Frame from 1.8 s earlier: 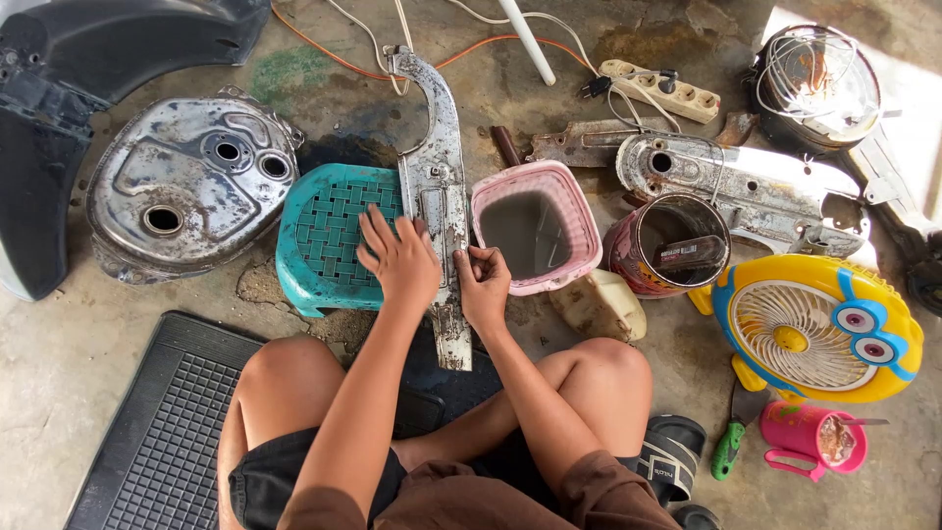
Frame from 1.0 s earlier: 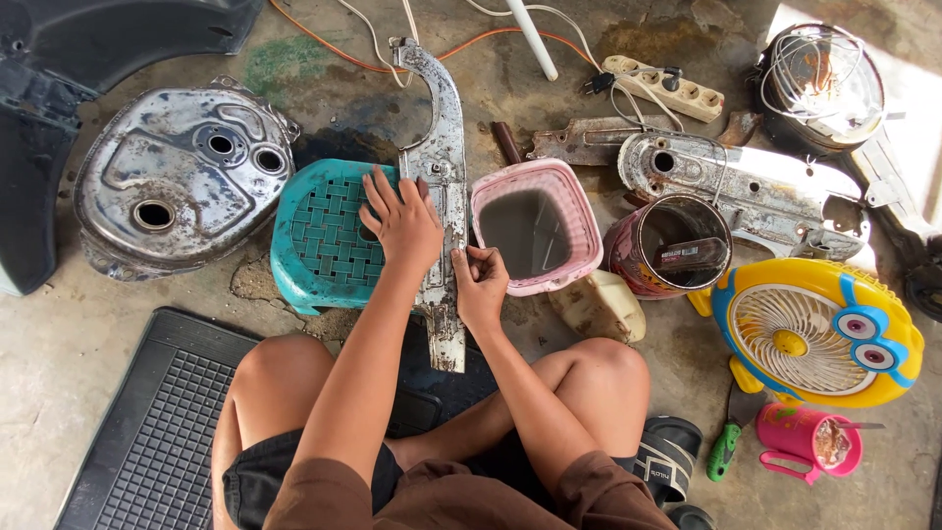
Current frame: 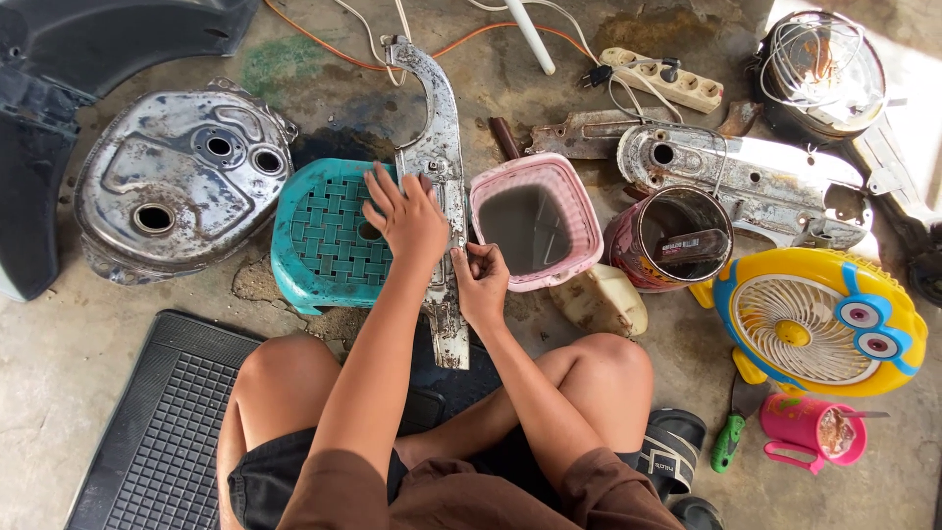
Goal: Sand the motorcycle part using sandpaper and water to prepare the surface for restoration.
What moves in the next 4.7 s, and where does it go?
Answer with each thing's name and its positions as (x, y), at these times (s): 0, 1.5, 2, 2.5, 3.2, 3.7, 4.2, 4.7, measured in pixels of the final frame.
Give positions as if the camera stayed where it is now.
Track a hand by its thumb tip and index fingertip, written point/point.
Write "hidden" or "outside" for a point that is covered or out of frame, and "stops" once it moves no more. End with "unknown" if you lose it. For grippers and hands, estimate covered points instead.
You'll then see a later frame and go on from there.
folded brown sandpaper: (425, 185) (424, 177) (435, 243) (412, 175) (422, 252) (416, 173) (424, 240) (420, 203)
left hand: (431, 193)/(414, 191) (427, 185)/(414, 181) (441, 248)/(426, 250) (415, 183)/(399, 178) (426, 261)/(413, 261) (420, 183)/(406, 179) (427, 246)/(413, 244) (423, 212)/(409, 210)

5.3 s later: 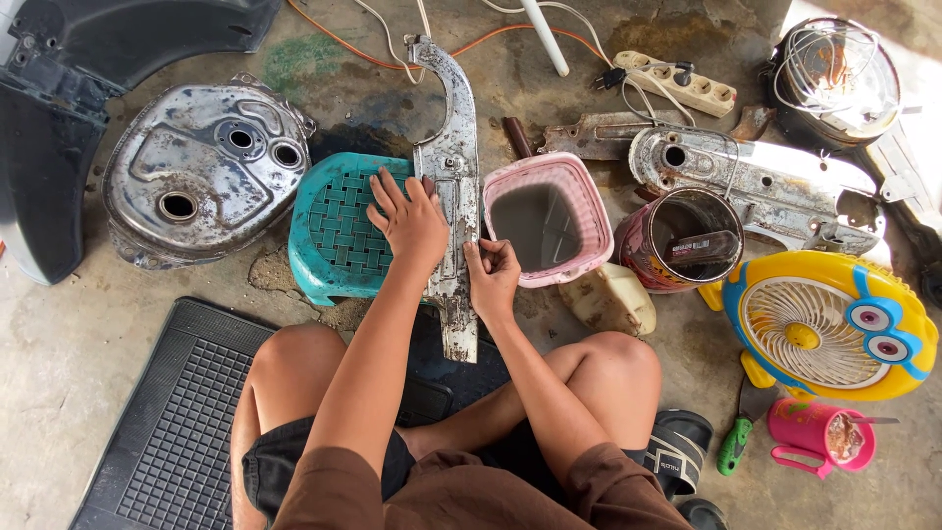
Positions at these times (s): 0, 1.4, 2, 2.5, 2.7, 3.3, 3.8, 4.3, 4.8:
folded brown sandpaper: (428, 185) (428, 178) (428, 183) (430, 225) (426, 194) (421, 146) (425, 207) (434, 267) (426, 189)
left hand: (433, 196)/(417, 193) (432, 186)/(416, 181) (433, 194)/(416, 189) (433, 231)/(418, 229) (431, 203)/(415, 200) (425, 156)/(410, 152) (431, 214)/(416, 212) (438, 273)/(425, 274) (431, 197)/(413, 192)

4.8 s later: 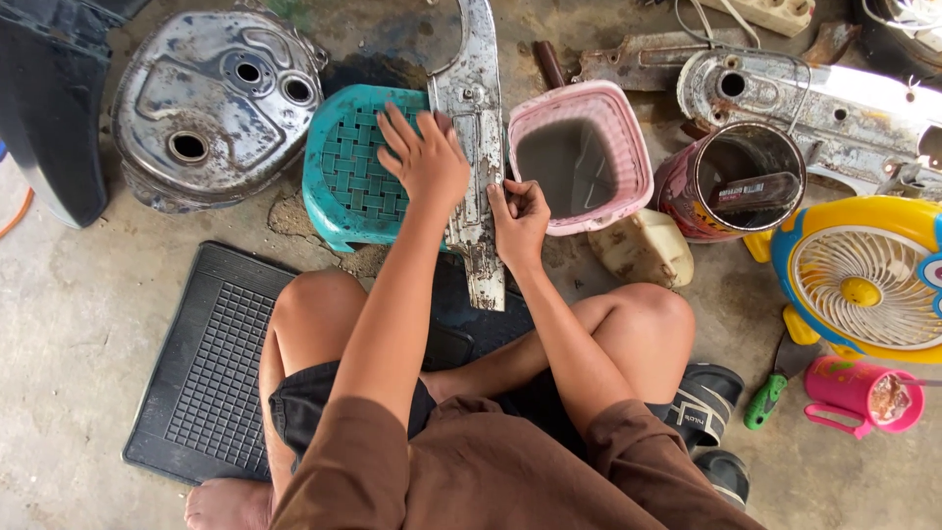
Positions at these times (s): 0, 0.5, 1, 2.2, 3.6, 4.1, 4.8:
folded brown sandpaper: (443, 122) (445, 142) (458, 221) (477, 211) (472, 207) (482, 198) (479, 212)
left hand: (449, 131)/(430, 125) (450, 151)/(436, 150) (462, 229)/(449, 225) (477, 223)/(467, 221) (475, 215)/(463, 216) (481, 204)/(469, 208) (480, 220)/(464, 221)
right hand: (491, 189)/(502, 188) (495, 191)/(503, 196) (491, 187)/(501, 186) (516, 184)/(500, 202) (499, 185)/(496, 194) stops

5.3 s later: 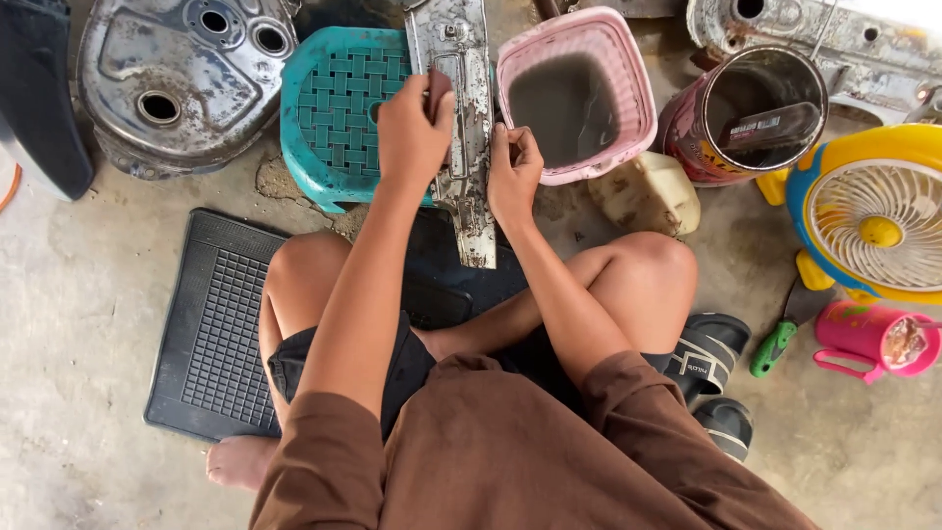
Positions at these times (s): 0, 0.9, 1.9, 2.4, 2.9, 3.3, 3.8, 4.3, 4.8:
folded brown sandpaper: (439, 93) (436, 117) (468, 128) (468, 128) (467, 132) (469, 124) (470, 130) (472, 137) (467, 142)
left hand: (452, 94)/(441, 96) (436, 108)/(433, 98) (468, 119)/(447, 85) (467, 119)/(461, 132) (462, 121)/(456, 136) (464, 121)/(460, 130) (464, 129)/(459, 132) stops
right hand: (503, 127)/(504, 155) (468, 174)/(489, 143) (497, 157)/(488, 130) (471, 137)/(470, 135) (467, 135)/(466, 104) (467, 142)/(471, 122) (468, 147)/(471, 138) (467, 143)/(477, 148) (468, 136)/(466, 126)

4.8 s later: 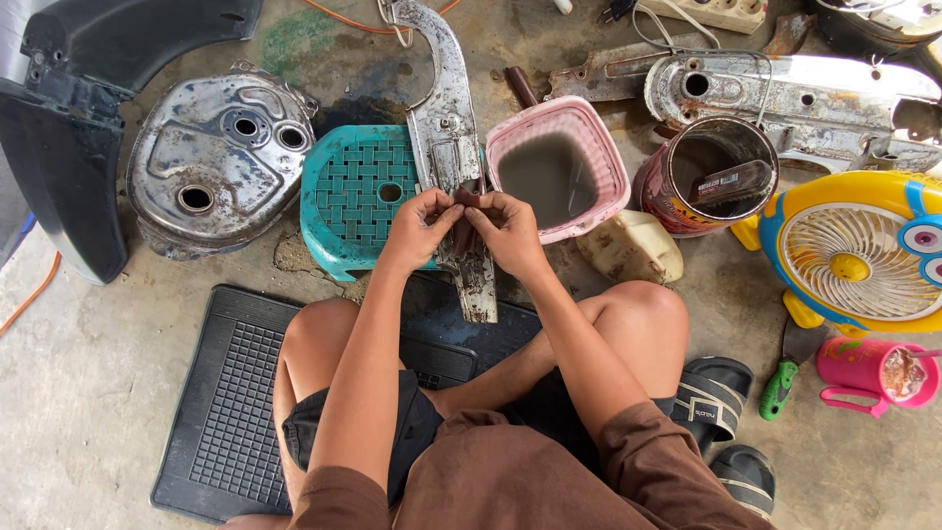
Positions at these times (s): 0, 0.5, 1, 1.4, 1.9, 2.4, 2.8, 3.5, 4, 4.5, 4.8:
right hand: (465, 210)/(464, 201) (459, 221)/(457, 211) (472, 206)/(482, 213) (472, 215)/(471, 201) (481, 216)/(481, 211) (472, 224)/(474, 222) (478, 219)/(493, 219) (468, 210)/(472, 204) (478, 216)/(469, 202) (489, 216)/(494, 199) (479, 203)/(479, 194)

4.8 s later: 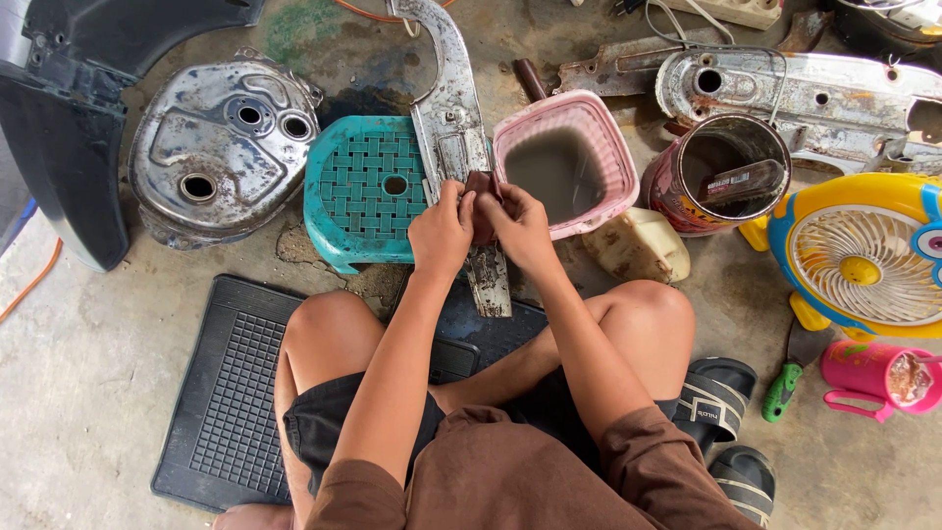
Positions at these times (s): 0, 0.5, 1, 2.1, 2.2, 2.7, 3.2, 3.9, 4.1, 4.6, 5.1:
rusty silver chain guard: (453, 146) (464, 148) (466, 153) (457, 153) (455, 153) (416, 153) (401, 141) (416, 174) (418, 173) (420, 176) (456, 200)
folded brown sandpaper: (481, 203) (554, 167) (552, 166) (552, 171) (552, 172) (558, 175) (563, 157) (548, 173) (549, 169) (557, 170) (548, 172)
left hand: (470, 197)/(461, 196) (484, 217)/(472, 176) (486, 229)/(476, 181) (461, 275)/(513, 187) (457, 275)/(511, 191) (473, 219)/(482, 164) (497, 182)/(467, 139) (429, 229)/(422, 233) (424, 274)/(420, 248) (388, 172)/(362, 154) (421, 198)/(437, 155)
right hand: (486, 196)/(486, 186) (555, 177)/(563, 170) (534, 158)/(553, 170) (555, 140)/(560, 169) (556, 141)/(563, 172) (568, 144)/(559, 168) (574, 142)/(564, 147) (543, 143)/(546, 163) (551, 142)/(555, 159) (564, 146)/(559, 163) (544, 154)/(551, 165)

